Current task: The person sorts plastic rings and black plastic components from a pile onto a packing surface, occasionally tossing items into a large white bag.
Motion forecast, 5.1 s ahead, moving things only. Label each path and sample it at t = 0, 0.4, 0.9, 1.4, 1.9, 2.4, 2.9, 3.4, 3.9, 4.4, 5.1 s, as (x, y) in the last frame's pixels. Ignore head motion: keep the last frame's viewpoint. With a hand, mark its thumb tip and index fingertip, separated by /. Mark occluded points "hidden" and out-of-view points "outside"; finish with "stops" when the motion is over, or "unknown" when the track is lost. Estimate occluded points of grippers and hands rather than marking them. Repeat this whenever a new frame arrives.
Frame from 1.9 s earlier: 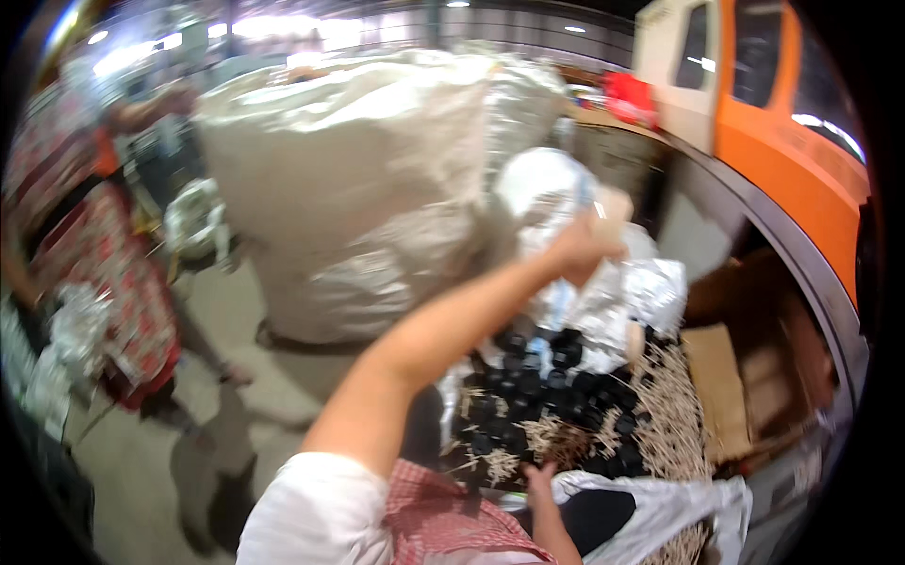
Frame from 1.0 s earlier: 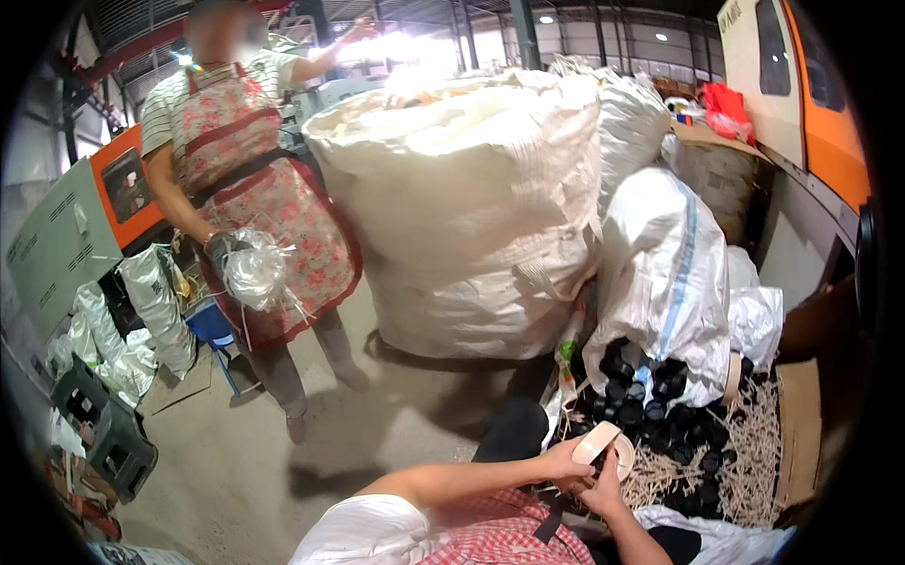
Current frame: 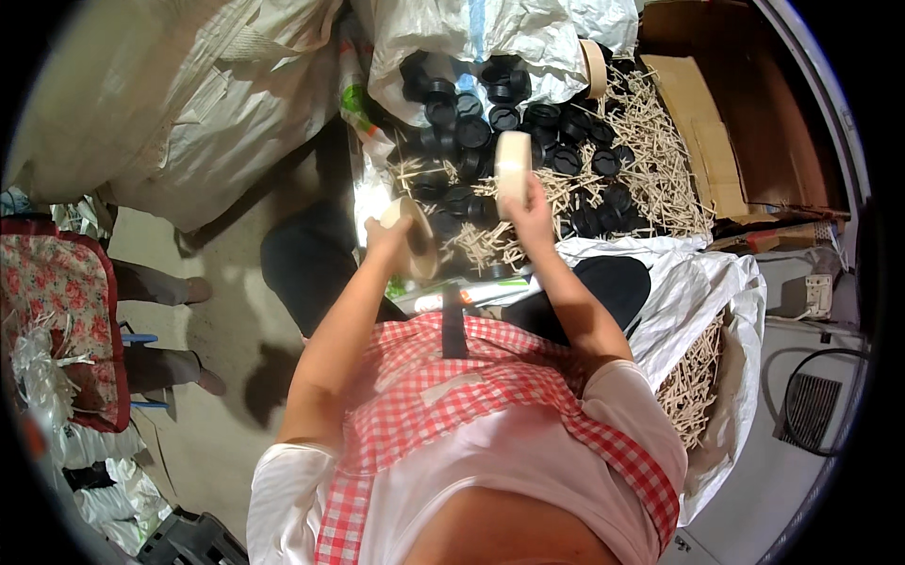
beige plastic ring: (413, 237) hidden hidden hidden (391, 229) (391, 229) (391, 229) (391, 229) (403, 223) hidden hidden
beige plastic ring: (513, 171) (413, 182) (397, 219) (444, 212) (441, 214) (446, 225) (433, 225) (423, 219) (421, 212) hidden hidden
black plastic cap: hidden hidden (489, 190) (463, 215) (464, 221) (467, 228) (452, 227) (436, 226) (437, 222) hidden hidden
left hand: (405, 217)/(378, 216) (390, 199)/(405, 192) (406, 214)/(394, 193) (457, 239)/(445, 205) (454, 256)/(444, 221) (454, 262)/(448, 227) (442, 253)/(438, 228) (423, 229)/(415, 207) (428, 250)/(405, 206) unknown
right hand: (512, 196)/(518, 175) (475, 171)/(458, 163) (470, 195)/(494, 175) (454, 248)/(461, 193) (453, 241)/(455, 199) (451, 243)/(454, 210) (454, 240)/(463, 199) (424, 249)/(430, 204) (420, 237)/(443, 199) unknown

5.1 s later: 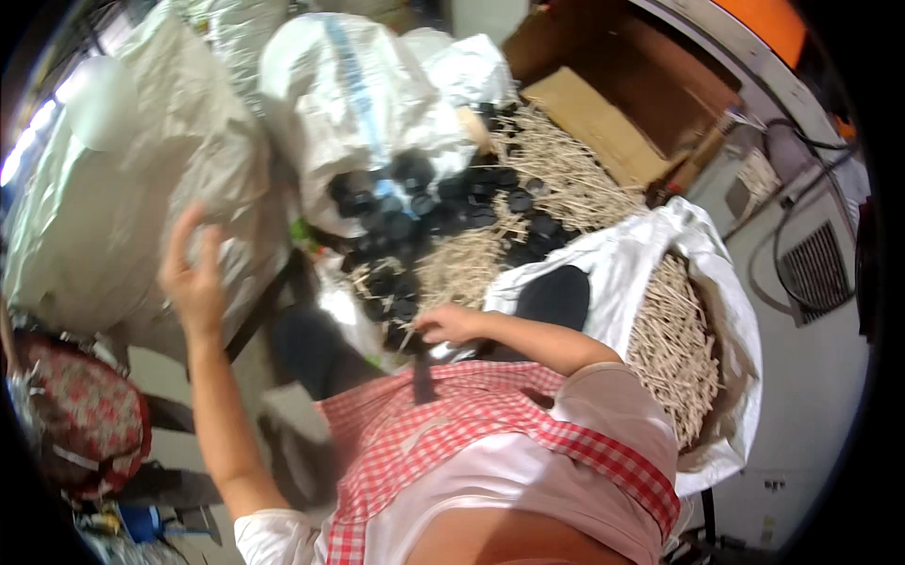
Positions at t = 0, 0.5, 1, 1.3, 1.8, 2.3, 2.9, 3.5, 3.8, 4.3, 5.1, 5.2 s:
beige plastic ring: (474, 130) (474, 130) (474, 130) (474, 130) (474, 130) (474, 130) (455, 152) (440, 171) (444, 169) (454, 203) (455, 199) (462, 199)

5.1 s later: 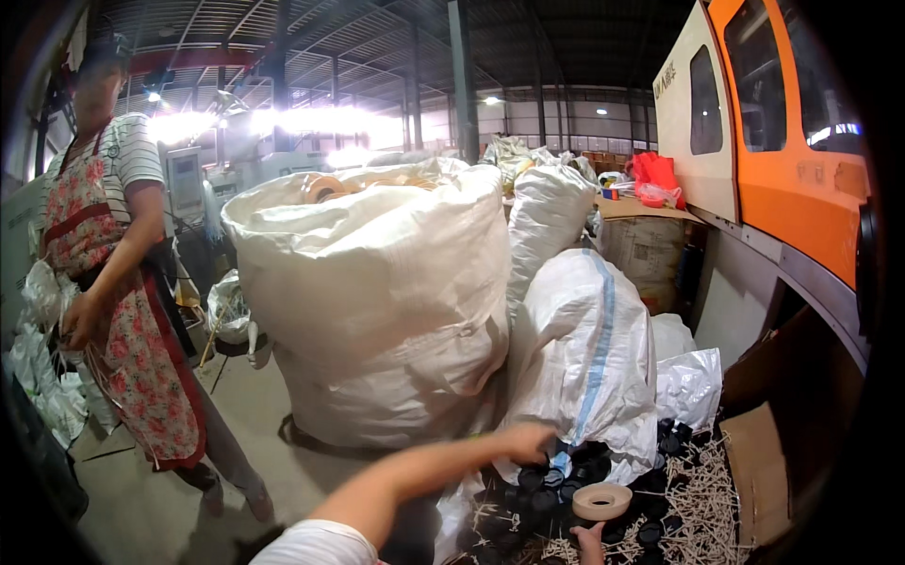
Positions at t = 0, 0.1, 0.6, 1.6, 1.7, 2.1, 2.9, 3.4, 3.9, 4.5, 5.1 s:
beige plastic ring: (601, 501) (605, 501) (573, 493) (421, 551) (392, 542) (398, 525) (460, 538) (457, 551) (395, 552) (437, 548) (453, 545)
left hand: (539, 459)/(549, 430) (569, 504)/(575, 464) (552, 524)/(543, 493) (504, 531)/(499, 505) (508, 552)/(505, 516) outside/(509, 533) outside/(492, 558) (482, 564)/(488, 560) (486, 556)/(488, 559) outside/(503, 550) outside/(502, 551)
right hand: (572, 529)/(601, 520) (570, 533)/(600, 519) (540, 549)/(557, 517) (538, 546)/(541, 526) (541, 550)/(533, 535) outside/(533, 558) outside/(484, 561) outside outside outside/(512, 560) (504, 561)/(496, 558)

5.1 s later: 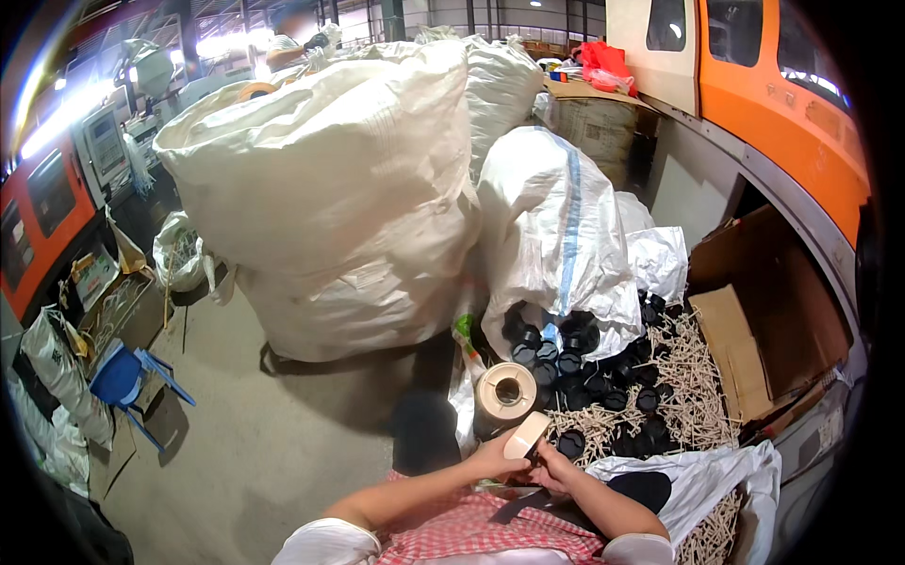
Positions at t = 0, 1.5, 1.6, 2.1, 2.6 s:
right hand: (533, 444)/(522, 442) (520, 465)/(531, 442) (523, 449)/(525, 442) (539, 438)/(522, 443) (529, 454)/(515, 462)

